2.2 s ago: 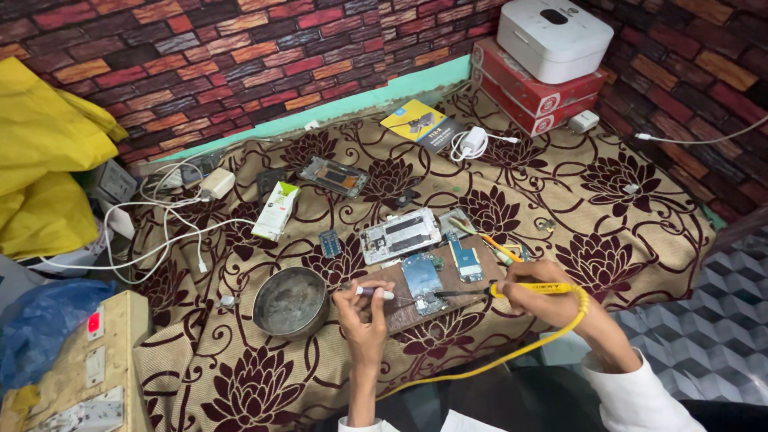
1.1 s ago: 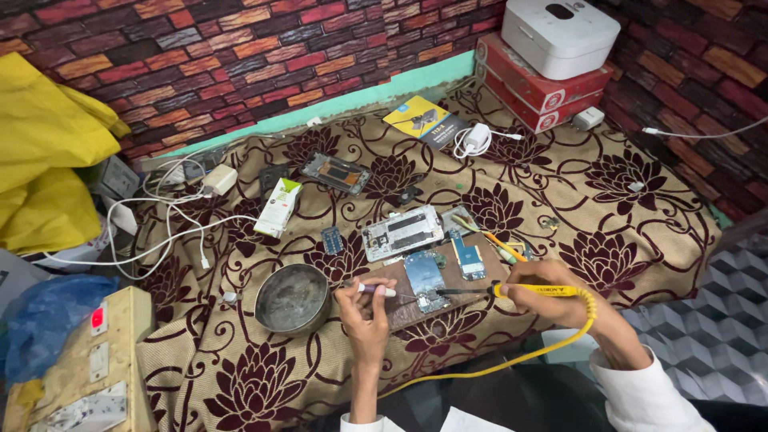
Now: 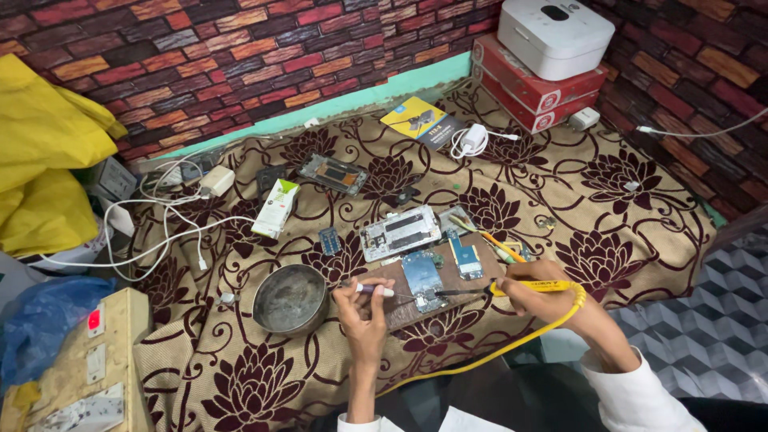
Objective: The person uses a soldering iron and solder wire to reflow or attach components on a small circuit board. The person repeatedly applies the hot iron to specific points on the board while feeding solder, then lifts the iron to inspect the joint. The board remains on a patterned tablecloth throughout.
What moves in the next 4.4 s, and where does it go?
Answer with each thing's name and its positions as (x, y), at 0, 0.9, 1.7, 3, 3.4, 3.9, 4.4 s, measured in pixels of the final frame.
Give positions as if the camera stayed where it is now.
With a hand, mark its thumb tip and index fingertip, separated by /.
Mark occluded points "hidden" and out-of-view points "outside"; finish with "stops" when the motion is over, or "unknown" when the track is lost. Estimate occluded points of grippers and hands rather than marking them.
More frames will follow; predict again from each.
right hand: (504, 285)/(513, 301) (504, 296)/(508, 293) (506, 291)/(511, 301) (506, 296)/(514, 302) (498, 303)/(508, 306) (502, 289)/(517, 301) (506, 286)/(510, 289)

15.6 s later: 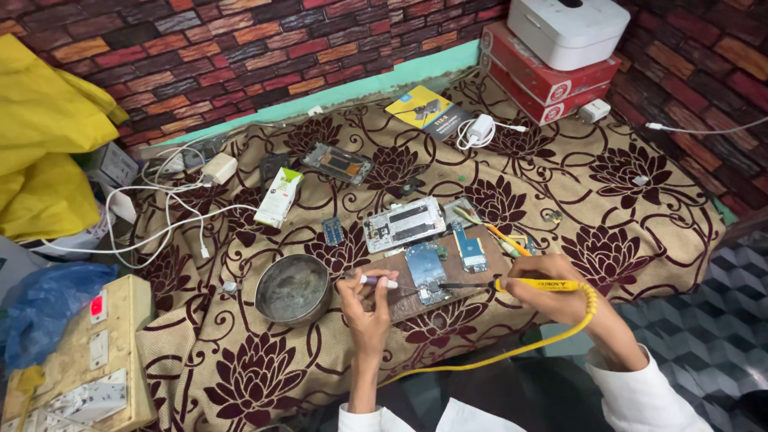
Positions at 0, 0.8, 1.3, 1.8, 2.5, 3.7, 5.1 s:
right hand: (509, 287)/(513, 293) (514, 275)/(516, 287) (510, 284)/(514, 290) (511, 279)/(517, 290) (511, 281)/(513, 289) (513, 290)/(518, 298) (515, 272)/(513, 286)

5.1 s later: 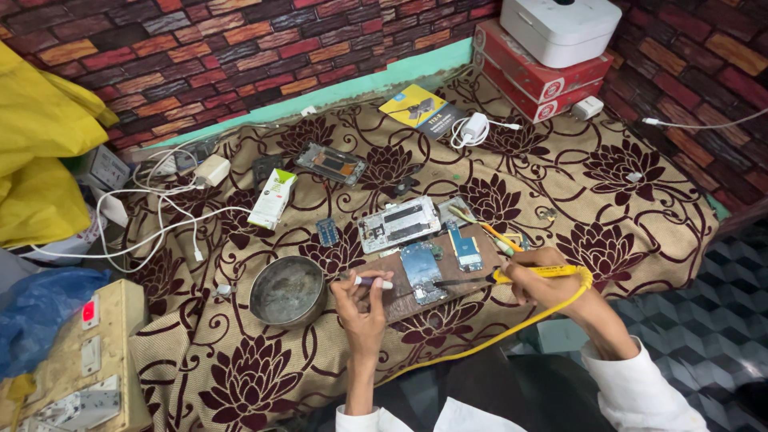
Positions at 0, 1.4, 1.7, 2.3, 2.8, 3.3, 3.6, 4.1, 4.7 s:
yellow soldering iron: (518, 274) (519, 270) (520, 272) (513, 286) (513, 312) (503, 329) stops
right hand: (509, 269)/(508, 283) (512, 261)/(507, 277) (509, 273)/(518, 290) (501, 285)/(505, 290) (501, 305)/(504, 311) (489, 324)/(493, 320) (488, 325)/(489, 315) (490, 330)/(492, 323) (491, 330)/(493, 322)

